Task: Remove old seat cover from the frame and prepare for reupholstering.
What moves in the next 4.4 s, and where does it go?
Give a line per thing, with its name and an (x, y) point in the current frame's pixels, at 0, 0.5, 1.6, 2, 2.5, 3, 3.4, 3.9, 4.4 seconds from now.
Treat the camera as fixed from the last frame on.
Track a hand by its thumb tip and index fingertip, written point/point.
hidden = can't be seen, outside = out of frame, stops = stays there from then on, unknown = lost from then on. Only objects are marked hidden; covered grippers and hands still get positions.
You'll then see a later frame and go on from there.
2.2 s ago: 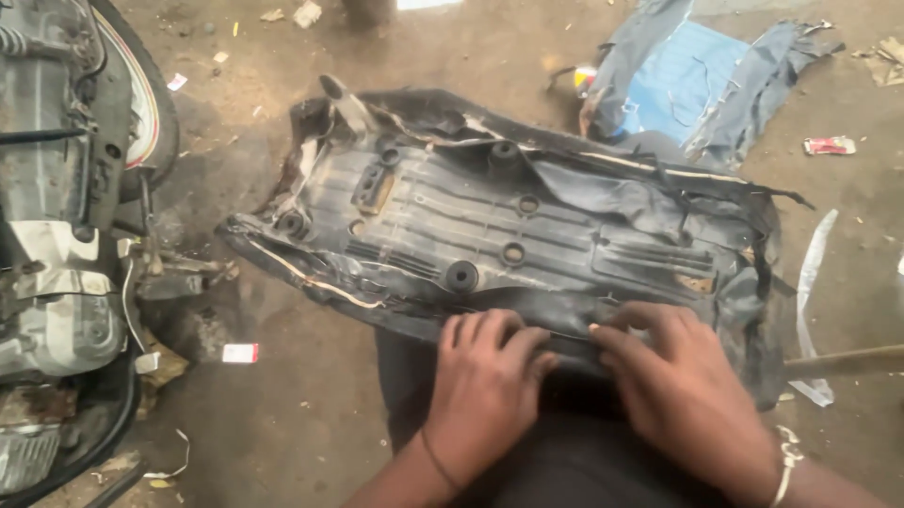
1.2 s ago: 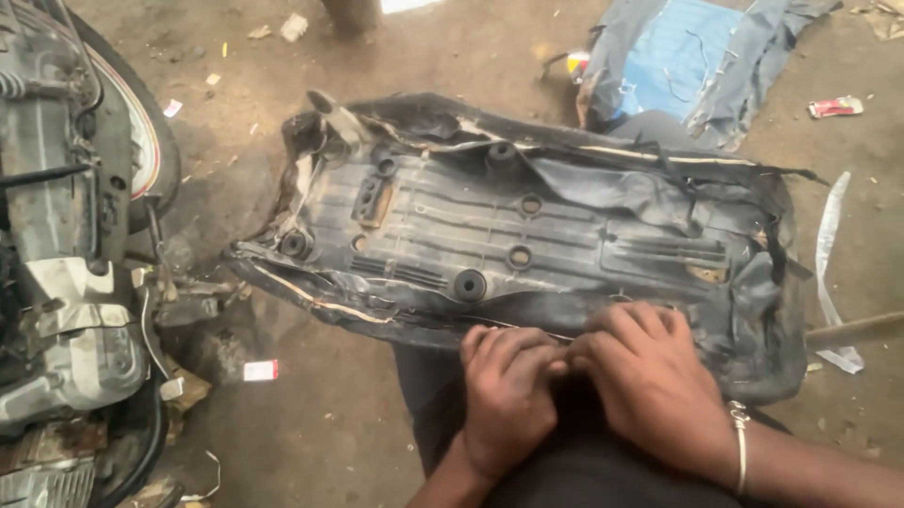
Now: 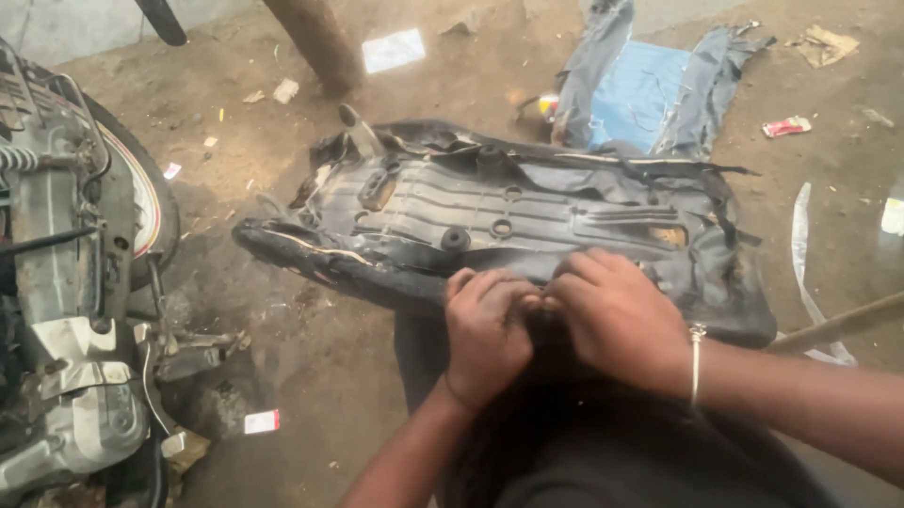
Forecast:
motorcycle seat with worn black cover: (508, 229) (508, 243) (555, 244) (535, 225) (519, 221) (501, 224) (497, 238) (489, 236) (497, 237)
left hand: (528, 296)/(533, 298) (539, 338)/(536, 314) (574, 319)/(578, 322) (582, 334)/(582, 330) (587, 315)/(584, 292) (585, 304)/(579, 296) (561, 323)/(560, 319) (566, 347)/(552, 328) (573, 342)/(570, 327)
right hand: (565, 314)/(554, 300) (564, 329)/(542, 290) (600, 328)/(591, 318) (629, 329)/(613, 305) (633, 310)/(600, 285) (644, 321)/(630, 297) (600, 343)/(583, 317) (597, 366)/(591, 331) (593, 371)/(619, 333)

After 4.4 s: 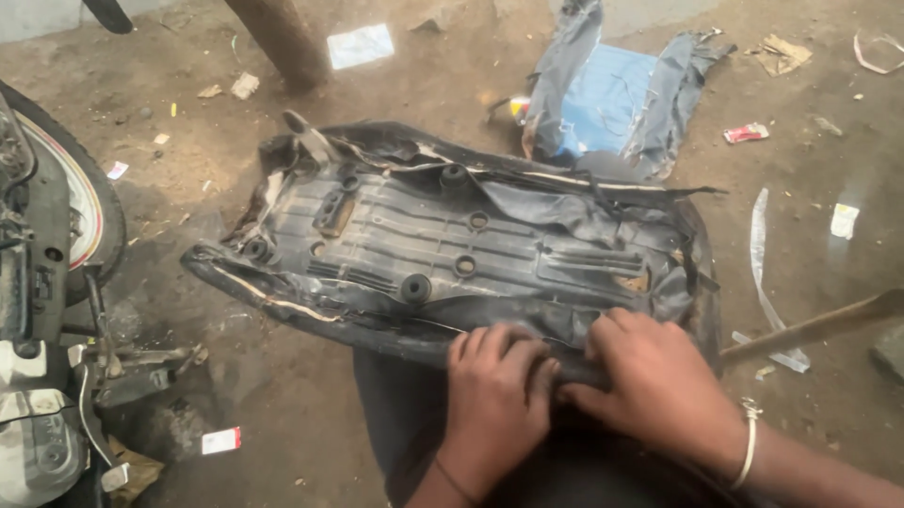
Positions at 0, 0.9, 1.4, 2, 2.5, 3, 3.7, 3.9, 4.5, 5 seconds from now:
motorcycle seat with worn black cover: (469, 254) (477, 268) (475, 269) (479, 267) (475, 265) (470, 264) (466, 262) (479, 260) (503, 262) (490, 240)
left hand: (550, 368)/(546, 352) (566, 380)/(567, 364) (567, 390)/(565, 380) (536, 385)/(548, 366) (531, 421)/(539, 401) (538, 426)/(540, 399) (501, 423)/(517, 393) (468, 397)/(478, 369) (539, 438)/(547, 367) (537, 392)/(553, 370)
right hand: (571, 395)/(597, 354) (583, 393)/(596, 370) (578, 414)/(598, 398) (555, 399)/(564, 372) (557, 426)/(561, 403) (582, 425)/(576, 388) (525, 457)/(532, 427) (604, 426)/(593, 386) (585, 441)/(582, 387) (582, 370)/(582, 359)

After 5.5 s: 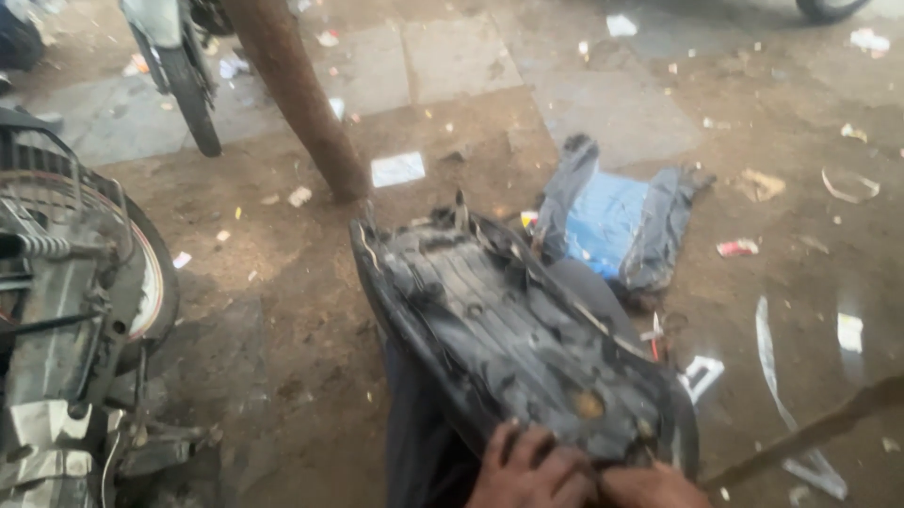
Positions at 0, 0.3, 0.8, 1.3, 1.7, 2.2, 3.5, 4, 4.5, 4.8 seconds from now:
motorcycle seat with worn black cover: (511, 332) (516, 334) (522, 326) (528, 328) (531, 323) (557, 313) (514, 272) (510, 252) (514, 258) (520, 269)
left hand: (575, 492)/(581, 477) outside/(607, 507) outside/(597, 458) outside/(587, 502) outside/(612, 462) (577, 397)/(595, 391) (511, 345)/(519, 329) (502, 314)/(498, 301) (501, 367)/(499, 346) (499, 396)/(498, 377)
right hand: outside/(609, 502) outside outside/(640, 501) outside/(615, 502) outside/(635, 500) (621, 405)/(618, 415) (536, 354)/(535, 336) (507, 333)/(518, 317) (509, 376)/(515, 350) (515, 403)/(517, 376)

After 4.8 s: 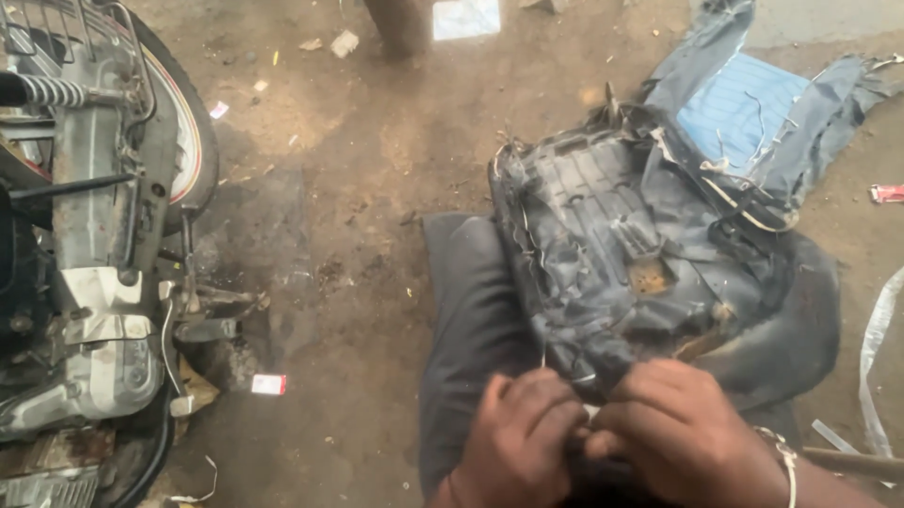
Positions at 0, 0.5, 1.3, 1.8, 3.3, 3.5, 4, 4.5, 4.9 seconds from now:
motorcycle seat with worn black cover: (636, 254) (599, 250) (586, 293) (585, 275) (574, 277) (579, 279) (567, 232) (513, 218) (514, 231)
left hand: (568, 422)/(573, 404) (585, 419)/(582, 376) (557, 431)/(546, 426) (594, 454)/(574, 399) (609, 506)/(615, 489) (601, 477)/(611, 453) (554, 348)/(544, 338) (580, 375)/(548, 303) (600, 336)/(588, 317)
right hand: (591, 447)/(603, 418) (659, 415)/(625, 372) (576, 433)/(578, 421) (620, 464)/(612, 412) outside/(638, 481) (646, 493)/(637, 443) (650, 377)/(650, 346) (613, 312)/(589, 282) (612, 294)/(591, 247)

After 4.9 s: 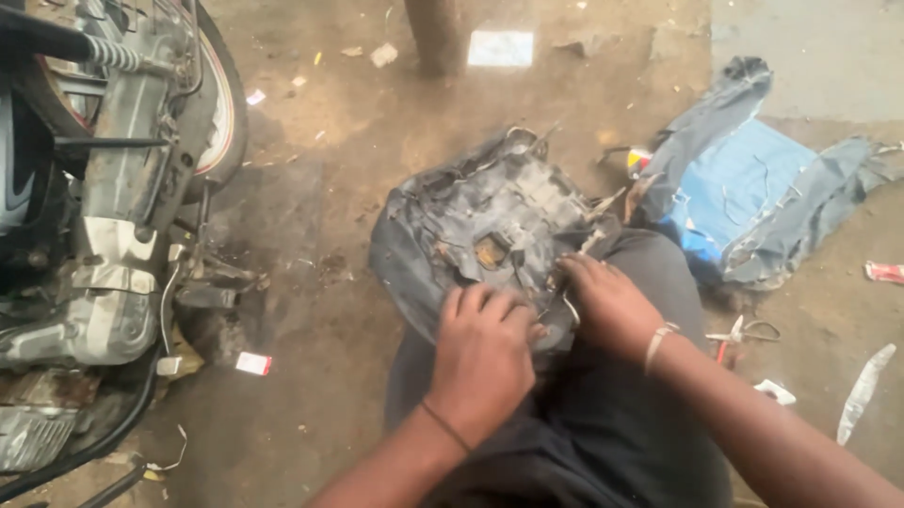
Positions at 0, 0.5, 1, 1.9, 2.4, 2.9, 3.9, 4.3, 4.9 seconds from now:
motorcycle seat with worn black cover: (487, 237) (534, 233) (591, 314) (530, 299) (549, 303) (567, 298) (569, 315) (562, 311) (535, 310)
left hand: (539, 339)/(532, 321) (403, 378)/(404, 375) (360, 336)/(364, 338) (484, 389)/(488, 364) (482, 401)/(487, 381) (489, 392)/(499, 374) (496, 409)/(500, 400) (500, 417)/(509, 399) (480, 398)/(478, 395)
right hand: (575, 313)/(561, 265) (542, 355)/(530, 316) (568, 430)/(555, 389) (581, 437)/(592, 401) (521, 423)/(505, 383) (528, 418)/(520, 376) (536, 446)/(529, 401) (539, 435)/(525, 408) (502, 414)/(497, 407)

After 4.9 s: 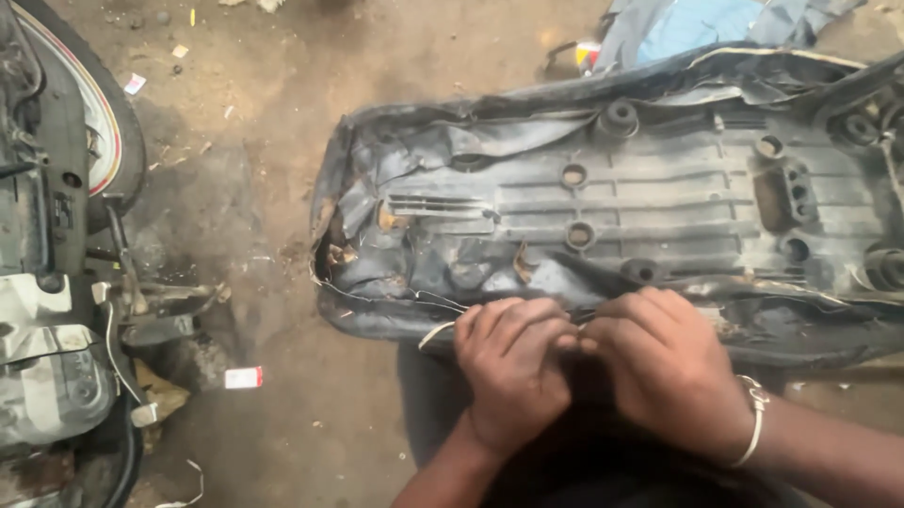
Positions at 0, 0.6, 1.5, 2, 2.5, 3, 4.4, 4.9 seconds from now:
motorcycle seat with worn black cover: (607, 212) (602, 239) (618, 216) (619, 223) (604, 222) (595, 253) (638, 260) (629, 248)
left hand: (563, 332)/(562, 329) (588, 393)/(570, 368) (603, 345)/(600, 336) (552, 357)/(546, 334) (397, 331)/(377, 299) (427, 407)/(419, 354) (517, 484)/(499, 440) (474, 477)/(466, 440)
right hand: (594, 342)/(590, 337) (709, 416)/(717, 371) (646, 384)/(642, 334) (633, 374)/(615, 340) (559, 343)/(559, 309) (585, 364)/(577, 355) (553, 465)/(515, 425) (511, 461)/(494, 443)

